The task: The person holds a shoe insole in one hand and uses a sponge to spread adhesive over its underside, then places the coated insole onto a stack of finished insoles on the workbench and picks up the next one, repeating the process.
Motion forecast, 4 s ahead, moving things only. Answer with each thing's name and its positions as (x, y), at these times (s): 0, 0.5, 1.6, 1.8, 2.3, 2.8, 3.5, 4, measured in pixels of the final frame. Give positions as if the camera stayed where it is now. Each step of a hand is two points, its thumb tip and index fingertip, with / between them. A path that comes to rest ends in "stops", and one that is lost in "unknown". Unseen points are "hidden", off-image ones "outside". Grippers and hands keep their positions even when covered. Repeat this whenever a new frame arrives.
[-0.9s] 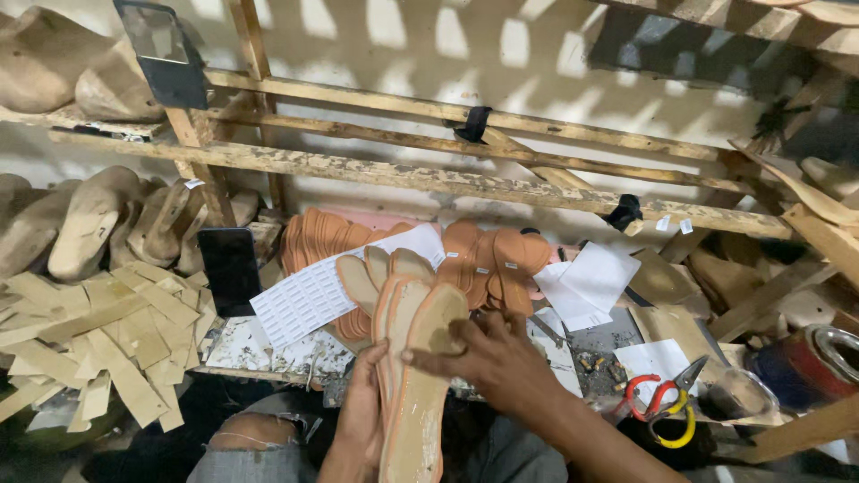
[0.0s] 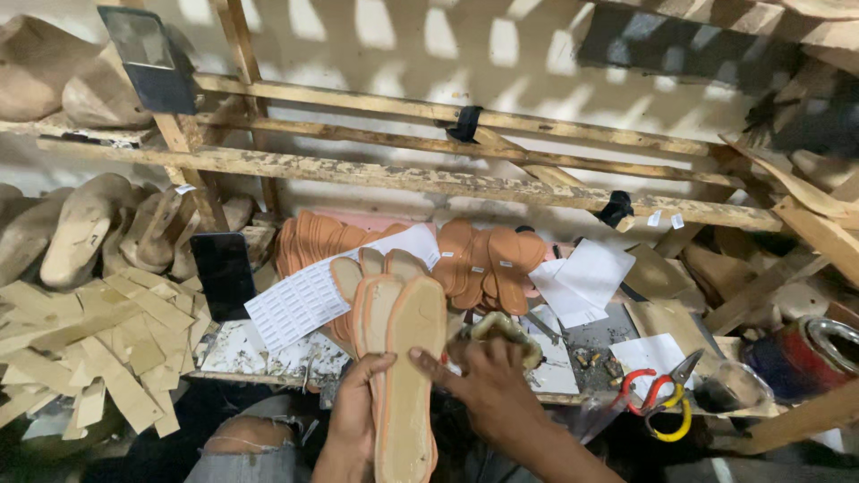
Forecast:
tan insole with orange edge: (409, 380) (386, 358) (521, 272) (675, 175) (714, 168) (720, 177) stops
bunch of tan insoles with orange edges: (377, 356) (335, 339) (378, 368) (388, 378) (392, 368) (405, 363) (441, 370) (449, 373)
left hand: (385, 358)/(413, 350) (358, 346)/(355, 320) (358, 336)/(380, 321) (366, 335)/(395, 334) (381, 334)/(412, 333) (392, 336)/(423, 333) (439, 384)/(443, 344) (442, 390)/(450, 346)
right hand: (470, 385)/(415, 355) (440, 454)/(424, 425) (583, 365)/(619, 304) (722, 240)/(800, 192) (740, 180)/(787, 127) (497, 368)/(495, 340) (521, 355)/(501, 326) (516, 334)/(476, 297)

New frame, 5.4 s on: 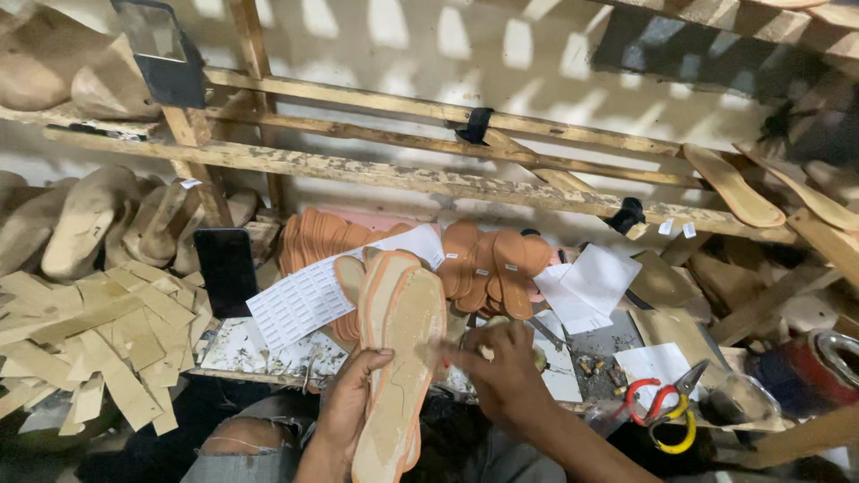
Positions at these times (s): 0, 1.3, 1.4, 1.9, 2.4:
bunch of tan insoles with orange edges: (399, 365) (337, 352) (353, 352) (405, 362) (346, 344)
left hand: (385, 356)/(406, 340) (329, 342)/(333, 316) (341, 344)/(353, 318) (392, 361)/(400, 331) (347, 348)/(318, 312)
right hand: (475, 370)/(435, 346) (436, 426)/(380, 433) (448, 404)/(388, 403) (471, 316)/(419, 293) (442, 421)/(460, 372)

